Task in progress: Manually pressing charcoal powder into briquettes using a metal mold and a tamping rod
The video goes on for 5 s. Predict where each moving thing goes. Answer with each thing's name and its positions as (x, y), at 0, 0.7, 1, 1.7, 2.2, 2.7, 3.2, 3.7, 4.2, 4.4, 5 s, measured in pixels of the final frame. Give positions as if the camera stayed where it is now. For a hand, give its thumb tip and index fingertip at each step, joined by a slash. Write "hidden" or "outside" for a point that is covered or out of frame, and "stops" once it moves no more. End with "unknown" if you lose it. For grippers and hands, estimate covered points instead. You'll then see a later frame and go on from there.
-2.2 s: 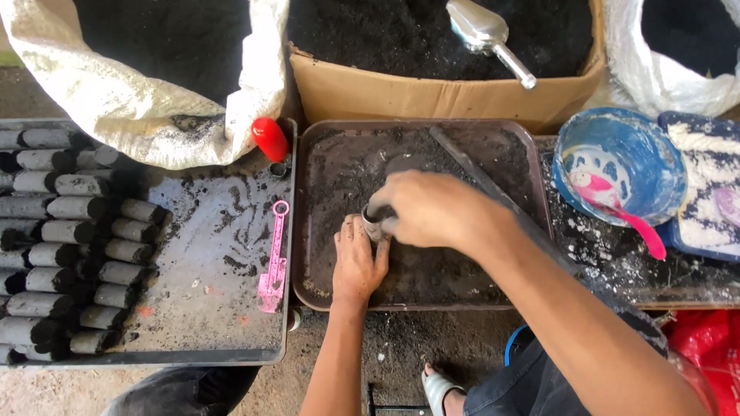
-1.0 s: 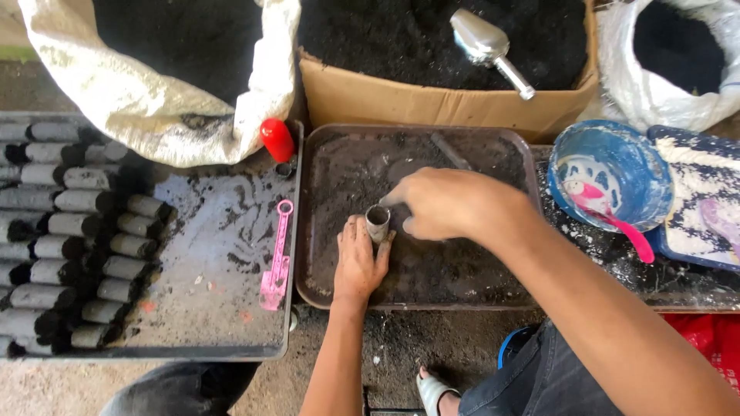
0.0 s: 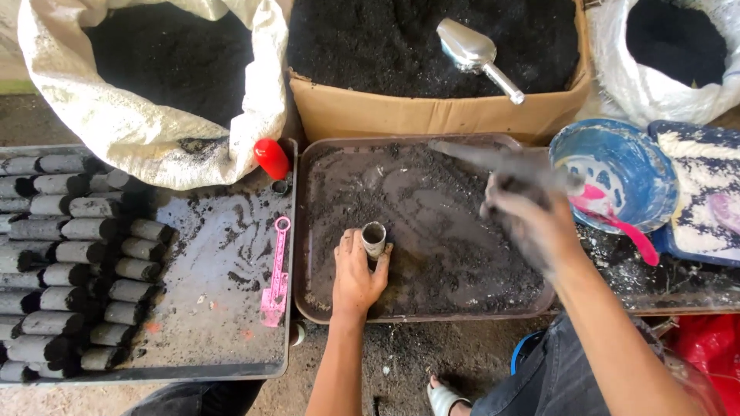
metal tube mold: (373, 240) (373, 240) (376, 239) (377, 257) (377, 257) (377, 257) (377, 257) (395, 233) (386, 231) (393, 231) (397, 230)
long dark tamping rod: (509, 165) (516, 162) (432, 164) (380, 172) (370, 198) (392, 201) (380, 182) (425, 174) (427, 180) (446, 170) (462, 165)
left hand: (391, 249)/(372, 240) (386, 247)/(373, 243) (386, 249)/(373, 242) (301, 176)/(309, 152) (455, 21)/(447, 25) (469, 63)/(420, 86) (373, 263)/(350, 211) (413, 236)/(405, 232) (418, 225)/(403, 238) (414, 229)/(403, 238) (416, 233)/(402, 241)
right hand: (487, 195)/(488, 175) (642, 27)/(615, 126) (404, 112)/(425, 178) (322, 127)/(356, 190) (310, 136)/(328, 167) (350, 154)/(348, 173) (335, 146)/(357, 192) (386, 154)/(414, 195) (399, 171)/(419, 197) (436, 145)/(472, 170) (432, 155)/(469, 175)

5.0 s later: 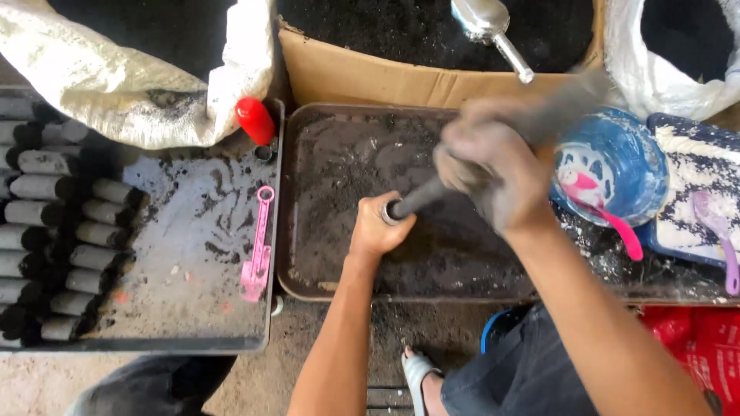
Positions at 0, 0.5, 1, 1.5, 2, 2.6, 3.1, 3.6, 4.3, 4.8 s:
long dark tamping rod: (486, 156) (473, 162) (472, 195) (469, 158) (448, 157) (500, 133) (460, 162) (449, 147) (429, 113) (440, 176)
left hand: (409, 215)/(393, 223) (408, 212)/(398, 214) (408, 223)/(401, 202) (427, 205)/(411, 205) (423, 201)/(412, 201) (412, 208)/(398, 214) (412, 206)/(396, 219) (403, 194)/(397, 197) (402, 203)/(390, 215) (416, 212)/(402, 217)
right hand: (452, 141)/(492, 169) (447, 140)/(462, 141) (441, 163)/(442, 202) (431, 132)/(459, 172) (410, 150)/(438, 171) (495, 32)/(492, 145) (404, 144)/(440, 193) (409, 120)/(429, 163) (380, 132)/(413, 158) (391, 164)/(415, 197)

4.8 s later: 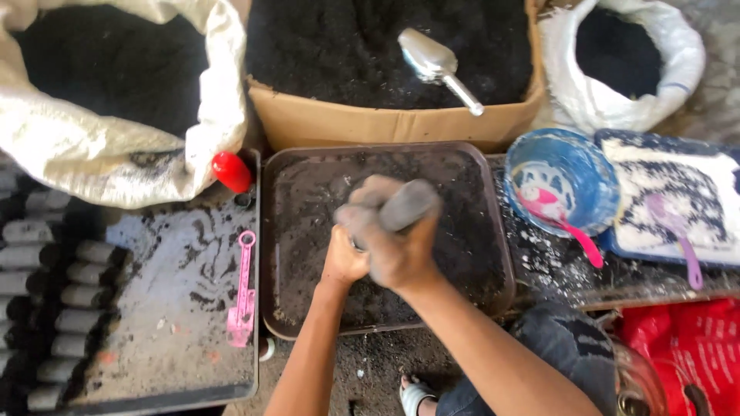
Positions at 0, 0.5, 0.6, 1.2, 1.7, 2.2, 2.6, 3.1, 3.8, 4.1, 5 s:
metal tube mold: (357, 243) (365, 246) (367, 247) (376, 251) (383, 275) (383, 254) (367, 245) (366, 252) (372, 241) (363, 235) (375, 243)
long dark tamping rod: (386, 220) (390, 281) (385, 273) (411, 216) (394, 210) (393, 185) (378, 180) (383, 189) (387, 163) (397, 177) (421, 165)
left hand: (388, 244)/(375, 250) (397, 241)/(384, 250) (396, 242)/(382, 252) (393, 248)/(385, 253) (401, 249)/(375, 228) (392, 242)/(366, 248) (393, 239)/(366, 244) (385, 229)/(377, 240) (393, 238)/(386, 243) (394, 229)/(371, 240) (392, 244)/(376, 251)
right hand: (342, 214)/(367, 240) (336, 255)/(355, 275) (330, 272)/(342, 281) (365, 209)/(397, 228) (350, 184)/(380, 212) (355, 206)/(402, 189) (338, 181)/(361, 198) (341, 184)/(366, 201) (355, 173)/(384, 168) (357, 175)/(383, 192) (399, 148)/(441, 148)

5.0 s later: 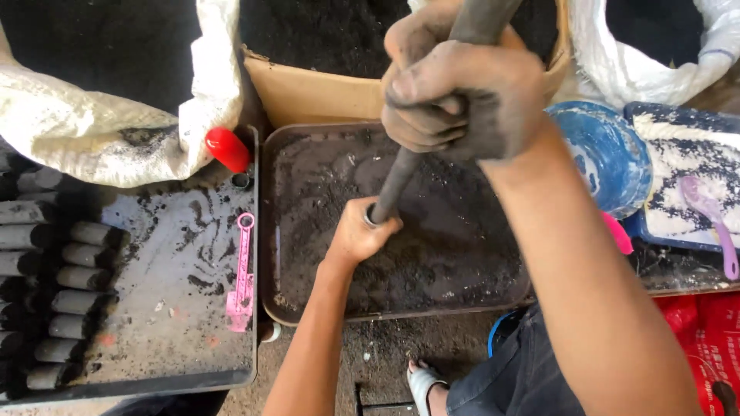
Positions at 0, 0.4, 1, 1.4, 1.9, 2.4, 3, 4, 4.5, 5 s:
metal tube mold: (375, 216) (367, 229) (357, 247) (361, 250) (342, 246) (345, 259) (314, 283) (380, 233) (387, 262) (371, 267)
long dark tamping rod: (430, 116) (349, 140) (401, 210) (530, 298) (593, 279) (568, 252) (487, 321) (399, 314) (388, 324) (382, 324)
left hand: (398, 223)/(381, 229) (397, 216)/(374, 211) (339, 227)/(343, 231) (356, 225)/(370, 216) (336, 220)/(350, 210) (336, 229)/(350, 202) (309, 213)/(317, 217) (341, 180)/(338, 185) (349, 205)/(362, 215) (343, 208)/(356, 221)
right hand: (402, 94)/(456, 94) (307, 165)/(346, 165) (354, 221)/(400, 231) (514, 326)/(558, 325) (664, 285)/(709, 303) (566, 242)/(578, 267) (498, 388)/(489, 323) (424, 362)/(429, 345) (408, 362)/(414, 349) (401, 361)/(409, 348)

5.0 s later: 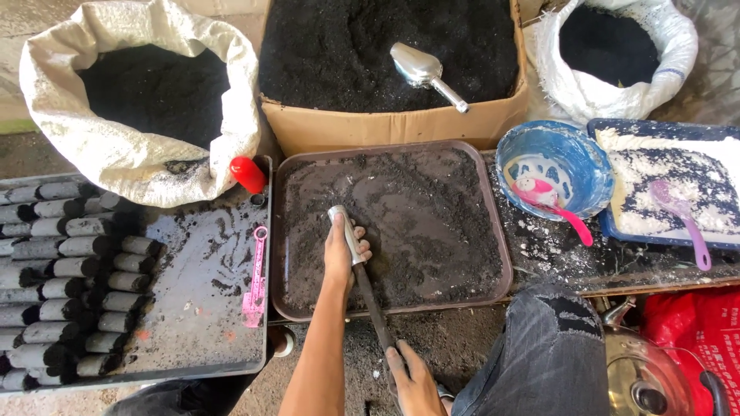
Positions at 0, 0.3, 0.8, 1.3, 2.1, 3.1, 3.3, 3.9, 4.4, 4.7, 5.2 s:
metal tube mold: (346, 236) (345, 236) (346, 238) (346, 241) (344, 241) (346, 242) (345, 241) (345, 241) (344, 244) (344, 246) (366, 242)
long dark tamping rod: (377, 317) (376, 314) (374, 312) (374, 312) (372, 307) (369, 306) (370, 306) (369, 304) (369, 304) (370, 304) (388, 307)
left hand: (339, 213)/(351, 225) (339, 212)/(351, 225) (340, 214)/(350, 227) (341, 215)/(350, 227) (339, 215)/(350, 227) (340, 216)/(351, 227) (340, 215)/(351, 227) (341, 215)/(350, 227) (342, 217)/(352, 229) (342, 217)/(353, 231) (368, 211)/(378, 225)
right hand: (392, 346)/(403, 341) (391, 346)/(401, 339) (389, 344)/(400, 334) (387, 341)/(399, 330) (385, 340)/(397, 326) (381, 336)/(384, 327) (377, 337)/(371, 346) (375, 333)/(369, 343) (377, 332)/(371, 331) (376, 332)/(372, 325) (390, 336)/(383, 349)

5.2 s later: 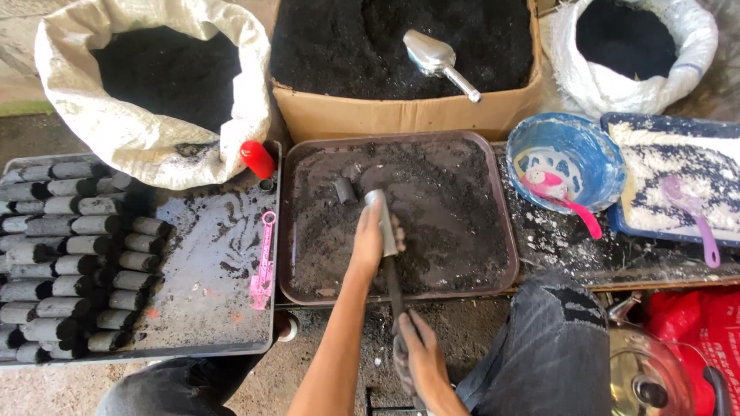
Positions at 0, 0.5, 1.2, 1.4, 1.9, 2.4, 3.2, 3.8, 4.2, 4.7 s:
metal tube mold: (382, 223) (421, 211) (422, 211) (422, 211) (422, 210) (421, 209) (390, 223) (295, 186) (302, 225) (304, 220)
long dark tamping rod: (395, 295) (424, 281) (427, 280) (427, 280) (427, 276) (426, 274) (409, 284) (411, 233) (399, 152) (382, 142)
cylindrical charcoal briquette: (345, 191) (345, 191) (296, 192) (201, 200) (161, 202) (162, 201) (167, 204) stops
left hand: (379, 199)/(389, 213) (352, 212)/(341, 153) (308, 201)/(296, 173) (222, 209)/(208, 195) (184, 217)/(157, 200) (178, 218)/(153, 203) (369, 210)/(404, 204) (305, 199)/(300, 195) (329, 242)/(316, 237) (330, 235)/(317, 237)
right hand: (396, 323)/(389, 335) (424, 297)/(414, 307) (427, 293)/(415, 306) (426, 294)/(414, 306) (427, 292)/(415, 306) (427, 291)/(413, 305) (413, 307)/(405, 319) (440, 276)/(452, 260) (418, 159)/(417, 146) (416, 145)/(409, 134)

